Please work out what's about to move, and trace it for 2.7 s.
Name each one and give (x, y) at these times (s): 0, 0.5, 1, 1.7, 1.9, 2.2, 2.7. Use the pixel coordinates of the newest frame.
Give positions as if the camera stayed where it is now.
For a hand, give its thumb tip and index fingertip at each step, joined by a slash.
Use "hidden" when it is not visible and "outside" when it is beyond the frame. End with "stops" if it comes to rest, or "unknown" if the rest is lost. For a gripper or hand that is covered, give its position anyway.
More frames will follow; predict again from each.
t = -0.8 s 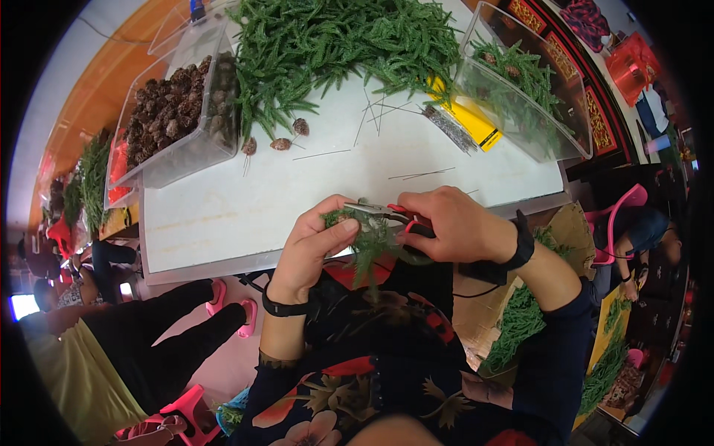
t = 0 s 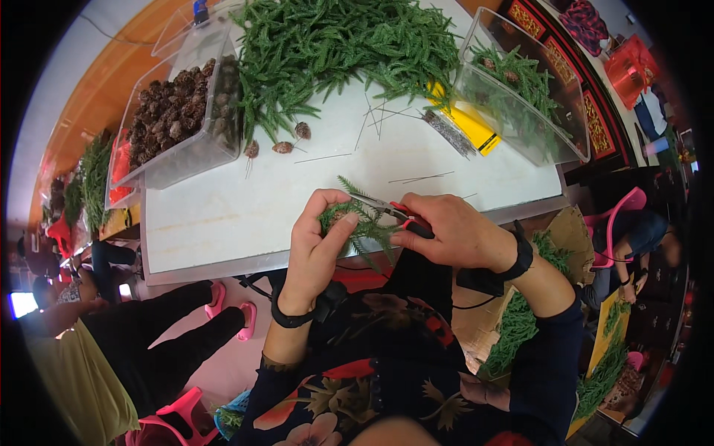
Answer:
red and black pliers: (399, 214) (396, 220) (397, 215) (377, 209) (382, 203) stops
green sprig bundle with pine cone: (359, 223) (356, 227) (355, 220) (343, 216) (336, 210) stops
left hand: (353, 216)/(349, 202) (351, 220)/(348, 204) (352, 217)/(350, 200) (332, 203)/(334, 199) (328, 205)/(335, 189) (336, 219)/(335, 192) (329, 223)/(314, 191)
right hand: (397, 241)/(406, 218) (392, 246)/(400, 231) (388, 245)/(388, 227) (377, 229)/(378, 211) (379, 222)/(385, 202) (379, 225)/(389, 204) (384, 226)/(402, 206)

